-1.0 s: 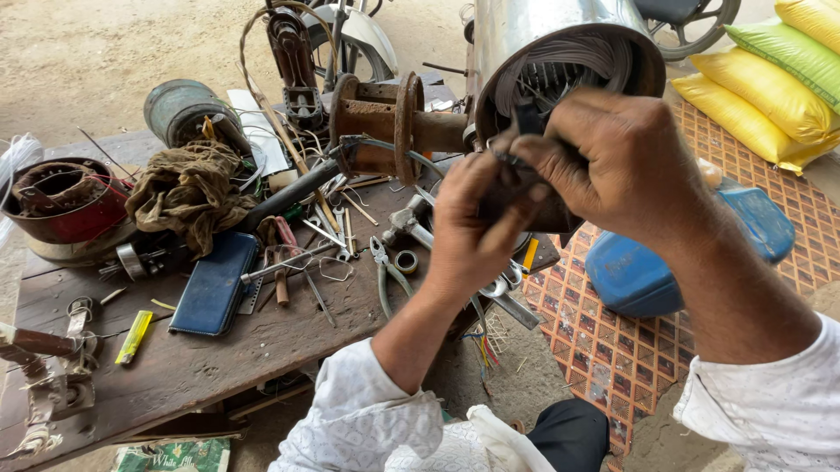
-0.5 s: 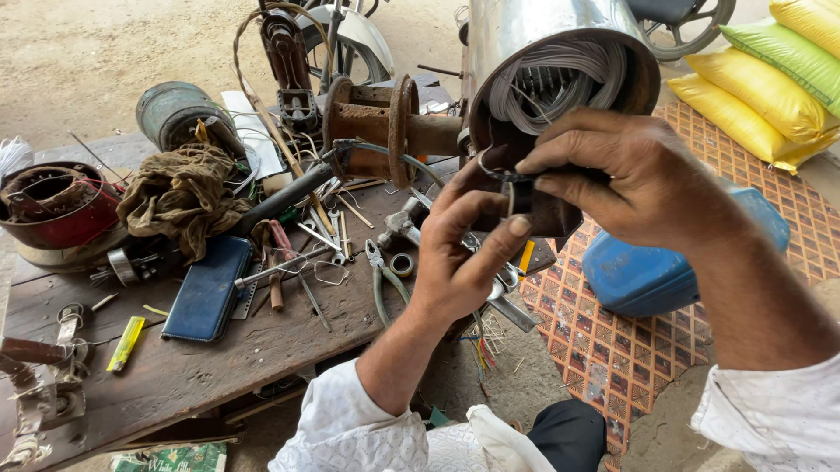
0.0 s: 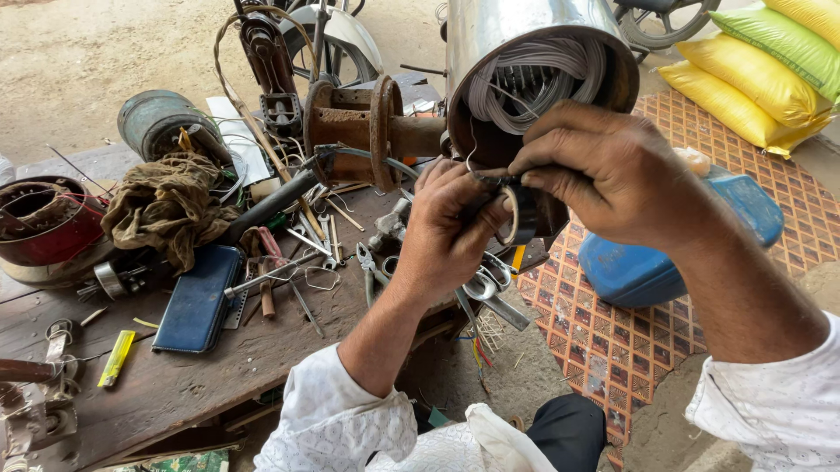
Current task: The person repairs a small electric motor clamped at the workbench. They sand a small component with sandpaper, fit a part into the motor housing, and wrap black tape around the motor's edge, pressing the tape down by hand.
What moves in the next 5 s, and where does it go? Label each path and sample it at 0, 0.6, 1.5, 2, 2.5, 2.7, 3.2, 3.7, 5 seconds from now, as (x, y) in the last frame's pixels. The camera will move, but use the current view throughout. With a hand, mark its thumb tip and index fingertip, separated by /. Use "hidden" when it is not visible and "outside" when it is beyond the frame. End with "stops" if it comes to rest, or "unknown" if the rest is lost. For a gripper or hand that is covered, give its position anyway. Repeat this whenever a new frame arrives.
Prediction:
roll of black electrical tape: (517, 214) (508, 159) (513, 204) (516, 219) (522, 216) (512, 208) (519, 208) (487, 150) (524, 179)
left hand: (513, 204)/(510, 183) (495, 169)/(495, 204) (524, 211)/(517, 195) (520, 208)/(512, 205) (502, 172)/(495, 197) (497, 186)/(489, 193) (502, 271)/(477, 201) (499, 182)/(486, 167) (504, 192)/(511, 173)
right hand: (527, 186)/(521, 163) (516, 194)/(524, 166) (543, 179)/(530, 160) (530, 188)/(522, 169) (517, 197)/(531, 176) (533, 193)/(532, 172) (545, 191)/(531, 171) (529, 192)/(535, 167) (534, 177)/(535, 153)

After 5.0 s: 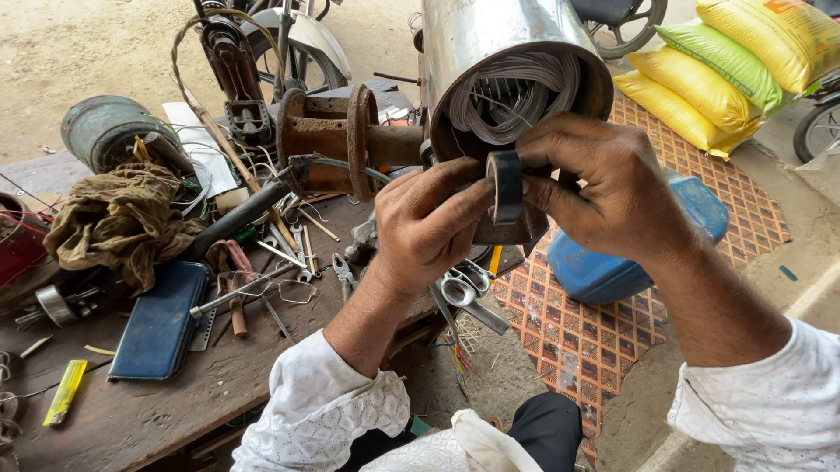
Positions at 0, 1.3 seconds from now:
roll of black electrical tape: (504, 187) (492, 214)
left hand: (484, 201)/(492, 182) (474, 224)/(484, 174)

